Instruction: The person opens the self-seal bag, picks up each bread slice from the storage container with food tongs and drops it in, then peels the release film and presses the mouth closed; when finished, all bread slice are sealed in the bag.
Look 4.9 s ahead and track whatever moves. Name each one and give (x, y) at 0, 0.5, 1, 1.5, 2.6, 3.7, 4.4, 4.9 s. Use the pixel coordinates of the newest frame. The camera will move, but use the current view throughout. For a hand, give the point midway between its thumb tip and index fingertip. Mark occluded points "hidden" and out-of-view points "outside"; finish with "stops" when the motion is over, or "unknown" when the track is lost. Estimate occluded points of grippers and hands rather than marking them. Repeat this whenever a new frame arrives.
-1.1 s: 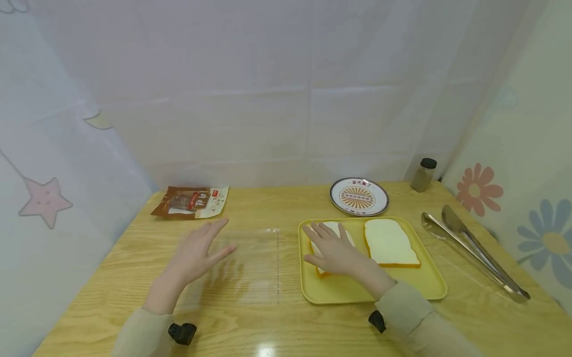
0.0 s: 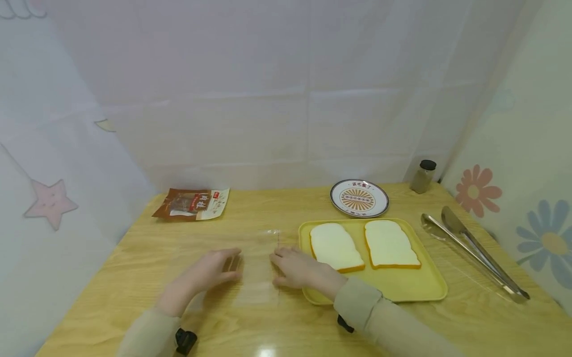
right hand: (264, 269) (263, 271) (264, 274) (264, 273) (258, 276) (255, 271) (242, 265) (242, 274)

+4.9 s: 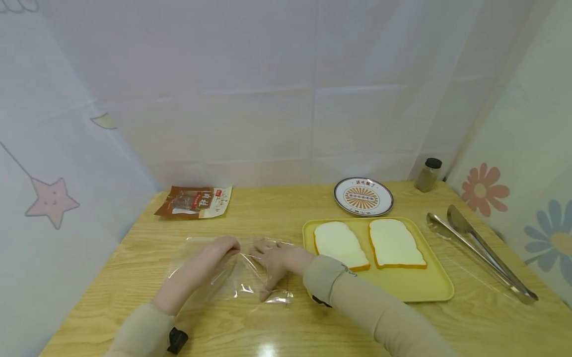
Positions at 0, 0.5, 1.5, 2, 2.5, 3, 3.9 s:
right hand: (246, 273) (249, 273) (259, 268) (260, 266) (266, 262) (296, 245) (422, 245)

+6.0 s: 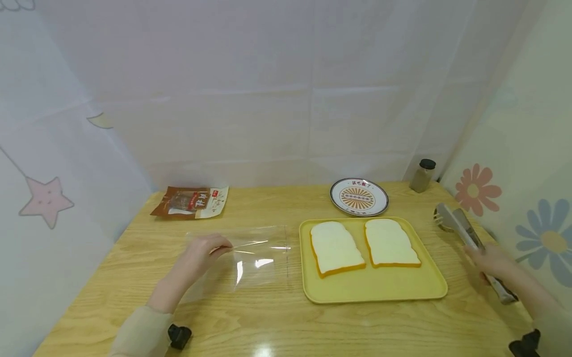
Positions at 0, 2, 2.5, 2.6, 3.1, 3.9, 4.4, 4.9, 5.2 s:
metal food tongs: (475, 249) (445, 307) (437, 303) (436, 304) (432, 303) (417, 285) (417, 280) (424, 282) (427, 279)
right hand: (462, 258) (444, 319) (433, 318) (432, 318) (423, 314) (403, 285) (401, 278) (409, 281) (415, 283)

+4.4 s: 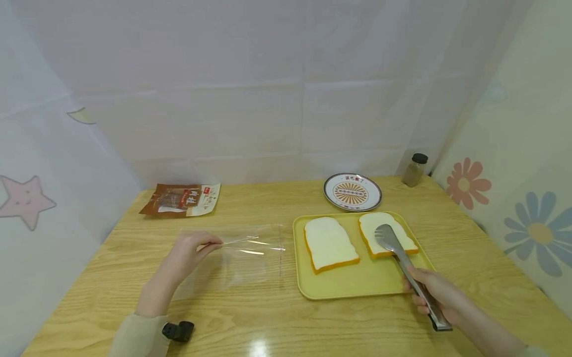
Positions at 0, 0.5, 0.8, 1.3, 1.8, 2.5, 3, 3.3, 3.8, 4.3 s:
metal food tongs: (411, 275) (419, 277) (422, 274) (416, 268) (384, 270) (348, 267) (334, 264) (326, 263) (307, 264) (290, 261)
white bread slice: (387, 234) (390, 235) (389, 235) (373, 234) (333, 243) (297, 257) (284, 257) (276, 258) (258, 260) (242, 260)
right hand: (395, 273) (403, 276) (409, 277) (407, 274) (377, 278) (341, 273) (326, 269) (318, 268) (301, 270) (285, 268)

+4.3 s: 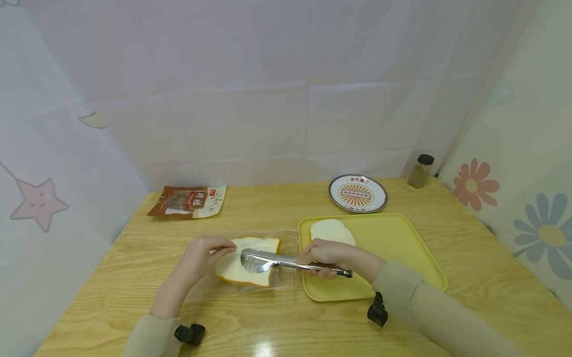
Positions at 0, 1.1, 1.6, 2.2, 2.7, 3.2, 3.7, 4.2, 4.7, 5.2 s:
metal food tongs: (295, 263) (273, 259) (269, 258) (269, 256) (275, 255) (288, 250) (307, 250) (333, 250) (366, 260) (405, 284)
white bread slice: (248, 261) (227, 259) stops
right hand: (290, 269) (269, 263) (264, 263) (264, 261) (270, 259) (284, 256) (301, 255) (328, 255) (358, 267) (396, 291)

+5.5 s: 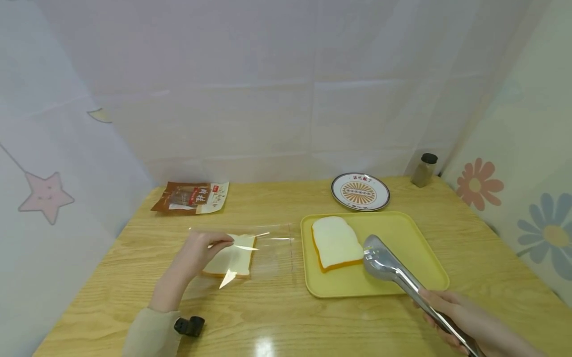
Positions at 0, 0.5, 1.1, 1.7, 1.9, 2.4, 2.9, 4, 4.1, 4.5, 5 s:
metal food tongs: (416, 292) (407, 305) (391, 304) (388, 297) (386, 295) (381, 288) (373, 275) (369, 272) (369, 272) (374, 271) (379, 264)
right hand: (412, 305) (406, 321) (392, 319) (383, 311) (383, 308) (371, 294) (361, 280) (357, 274) (358, 275) (363, 276) (369, 269)

